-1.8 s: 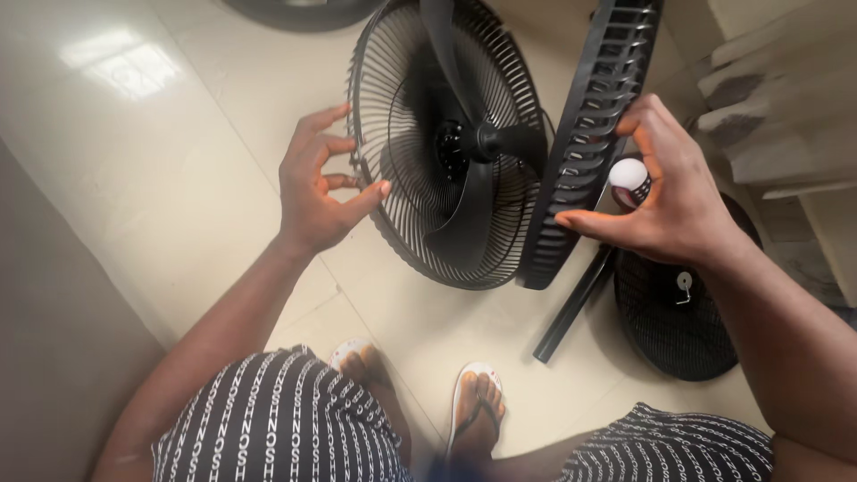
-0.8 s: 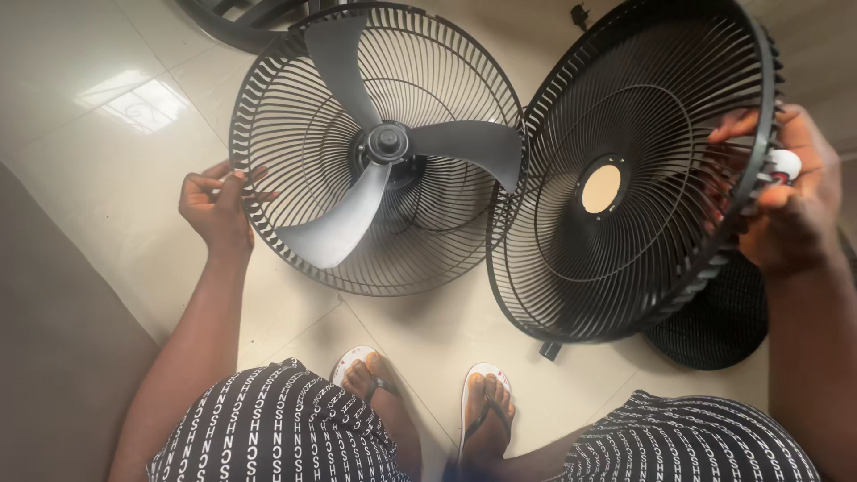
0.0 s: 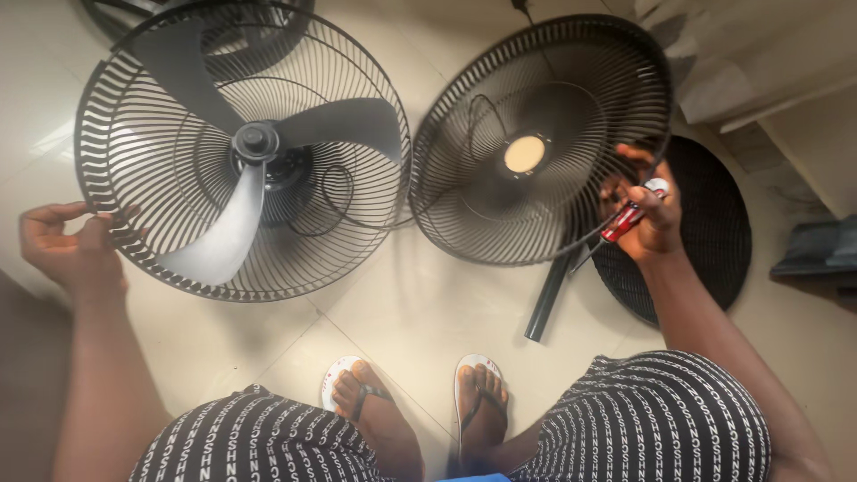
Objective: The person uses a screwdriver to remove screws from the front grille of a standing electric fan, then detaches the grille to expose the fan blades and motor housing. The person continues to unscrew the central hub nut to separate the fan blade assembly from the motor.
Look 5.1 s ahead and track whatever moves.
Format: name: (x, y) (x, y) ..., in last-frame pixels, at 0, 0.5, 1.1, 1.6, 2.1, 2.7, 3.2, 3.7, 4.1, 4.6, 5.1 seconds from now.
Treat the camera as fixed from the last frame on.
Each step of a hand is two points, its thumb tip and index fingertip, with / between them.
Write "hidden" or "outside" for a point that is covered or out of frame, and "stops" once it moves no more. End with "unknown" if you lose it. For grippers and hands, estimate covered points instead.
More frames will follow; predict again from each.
black front fan grille with tan center disc: (538, 145) (507, 144) (518, 152) (515, 161) stops
black rear fan grille with motor: (254, 154) (286, 111) (295, 103) (294, 137) (319, 139) (322, 150) (372, 244) stops
three-blade fan propeller: (256, 142) (279, 103) (284, 102) (283, 148) (310, 165) (323, 168) (352, 181) stops
round black hub nut: (253, 139) (274, 99) (279, 101) (279, 150) (305, 170) (323, 172) (340, 165) (340, 165) (340, 165) (364, 186) (366, 208)
screwdriver with red and white handle: (624, 220) (594, 263) (664, 162) (495, 175) (478, 179) (472, 166) (465, 157) (448, 176) (398, 211) (405, 221) (403, 241)
left hand: (108, 227)/(80, 219) (148, 127)/(103, 113) (196, 11)/outside (205, 62)/(156, 51) (203, 125)/(158, 114) (216, 165)/(148, 130) (35, 249)/outside (134, 383)/(82, 328) outside/(228, 466) outside (242, 349)/(241, 305)
right hand: (634, 194)/(631, 161) (583, 230)/(582, 210) (615, 143)/(620, 144) (464, 165)/(471, 159) (454, 187)/(465, 165) (458, 181)/(477, 169) (454, 173)/(468, 153) (429, 197)/(450, 179) (390, 224)/(374, 190) (398, 230)/(376, 210) (391, 258)/(366, 222)

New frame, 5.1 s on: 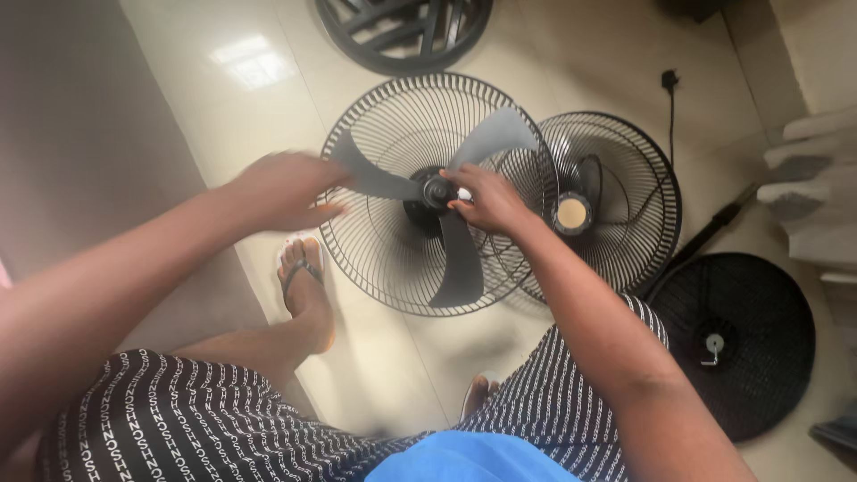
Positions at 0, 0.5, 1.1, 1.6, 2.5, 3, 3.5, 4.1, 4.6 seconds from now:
three-blade fan propeller: (439, 191) (448, 196) (450, 194) (450, 194) (449, 192) (447, 192) (449, 188) (411, 105) (395, 83)
round black hub nut: (439, 191) (446, 194) (449, 190) (450, 190) (447, 188) (446, 189) (475, 171) (523, 143) (512, 143)
screwdriver with red and white handle: (466, 195) (467, 201) (463, 192) (471, 195) (471, 191) (468, 199) (506, 175) (551, 190) (546, 194)
left hand: (339, 211)/(347, 186) (425, 209)/(432, 174) (436, 210)/(420, 192) (435, 212)/(420, 198) (436, 215)/(417, 202) (435, 215)/(413, 201) (432, 209)/(412, 192) (398, 138)/(372, 127) (363, 93)/(391, 131)
right hand: (452, 206)/(443, 172) (455, 206)/(450, 187) (436, 187)/(460, 190) (440, 198)/(463, 187) (447, 208)/(446, 169) (448, 202)/(454, 184) (474, 168)/(485, 180) (540, 141)/(532, 149) (532, 144)/(520, 150)

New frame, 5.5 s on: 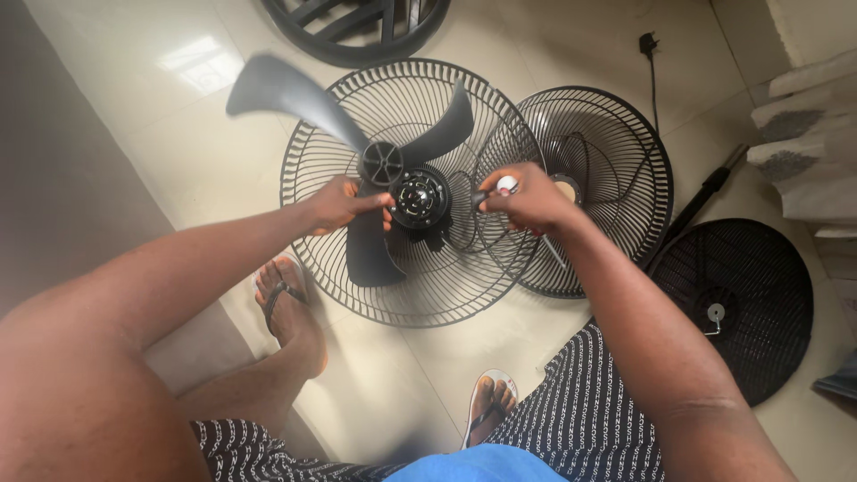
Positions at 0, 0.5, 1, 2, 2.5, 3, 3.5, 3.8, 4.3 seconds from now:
black rear fan grille with motor: (415, 194) (415, 194) (415, 194) (410, 129) (394, 150) stops
three-blade fan propeller: (382, 163) (387, 173) (368, 119) stops
round black hub nut: (479, 199) (467, 204) (449, 180) stops
screwdriver with red and white handle: (516, 197) (487, 201) (556, 198) (541, 175) (560, 216) (633, 317) (640, 345) (620, 315) (560, 323)
left hand: (386, 197)/(389, 206) (392, 224)/(365, 226) (296, 141)/(262, 147) (279, 115)/(270, 115) (356, 166)/(317, 147) (454, 144)/(419, 105) (489, 203)/(471, 166) (487, 232)/(478, 211) (517, 256)/(505, 242)
right hand: (481, 208)/(480, 197) (471, 216)/(461, 196) (534, 199)/(557, 178) (526, 163)/(530, 161) (534, 209)/(542, 199) (626, 308)/(633, 271) (633, 339)/(667, 331) (604, 319)/(634, 310) (555, 330)/(553, 321)

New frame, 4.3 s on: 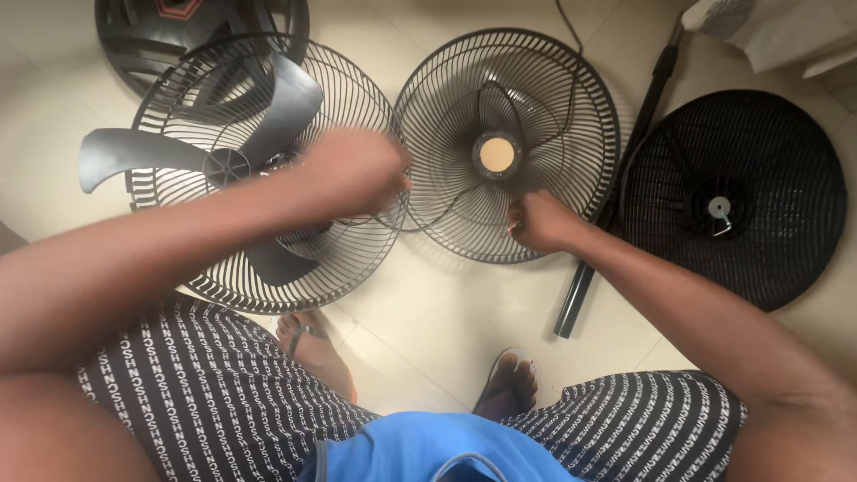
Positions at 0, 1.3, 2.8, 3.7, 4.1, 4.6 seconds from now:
screwdriver with red and white handle: (516, 224) (536, 213) (549, 197) (550, 199) (530, 192) (539, 190)
left hand: (404, 188)/(388, 182) (496, 227)/(480, 169) (511, 218)/(505, 190) stops
right hand: (513, 233)/(509, 225) (530, 222)/(531, 213) (548, 199)/(565, 194) (547, 202)/(562, 197) (531, 195)/(552, 201) (536, 181)/(563, 186)

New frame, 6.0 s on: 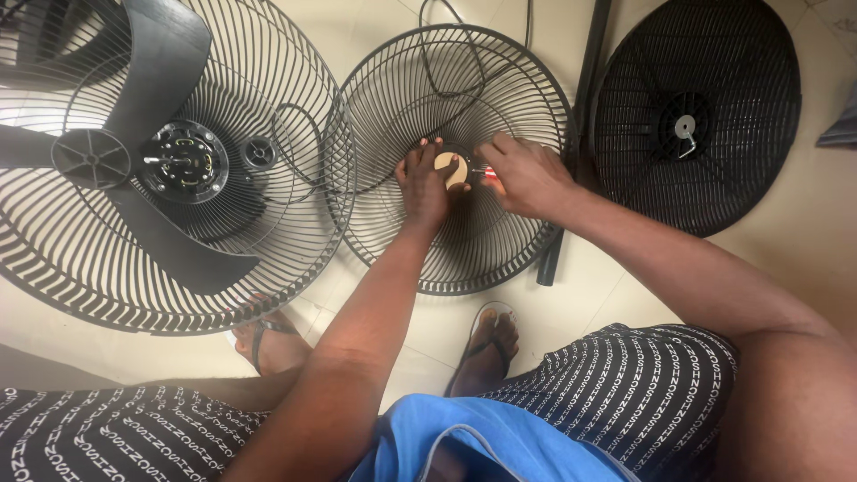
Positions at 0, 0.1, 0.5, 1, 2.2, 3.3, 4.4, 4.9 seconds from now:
screwdriver with red and white handle: (489, 173) (492, 168) (489, 164) (494, 168) (494, 171) (491, 184) (488, 187) (490, 194)
right hand: (476, 182)/(480, 148) (485, 171)/(507, 148) (492, 168)/(511, 130) (486, 164)/(490, 135) (489, 186)/(503, 147) (499, 207)/(491, 187) (484, 200)/(493, 192) (490, 208)/(494, 180)

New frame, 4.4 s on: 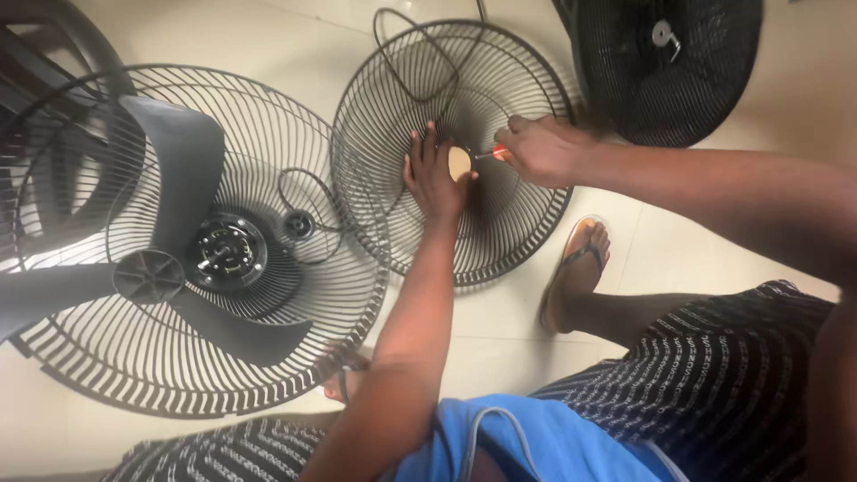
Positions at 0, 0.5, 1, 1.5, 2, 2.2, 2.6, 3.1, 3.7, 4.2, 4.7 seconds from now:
right hand: (501, 167)/(508, 156) (510, 171)/(504, 142) (509, 159)/(509, 131) (515, 159)/(524, 125) (503, 164)/(513, 131) (508, 166)/(502, 129) (501, 160)/(498, 127) (483, 154)/(487, 122) (491, 149)/(488, 125) (498, 145)/(497, 118) (496, 147)/(503, 125)

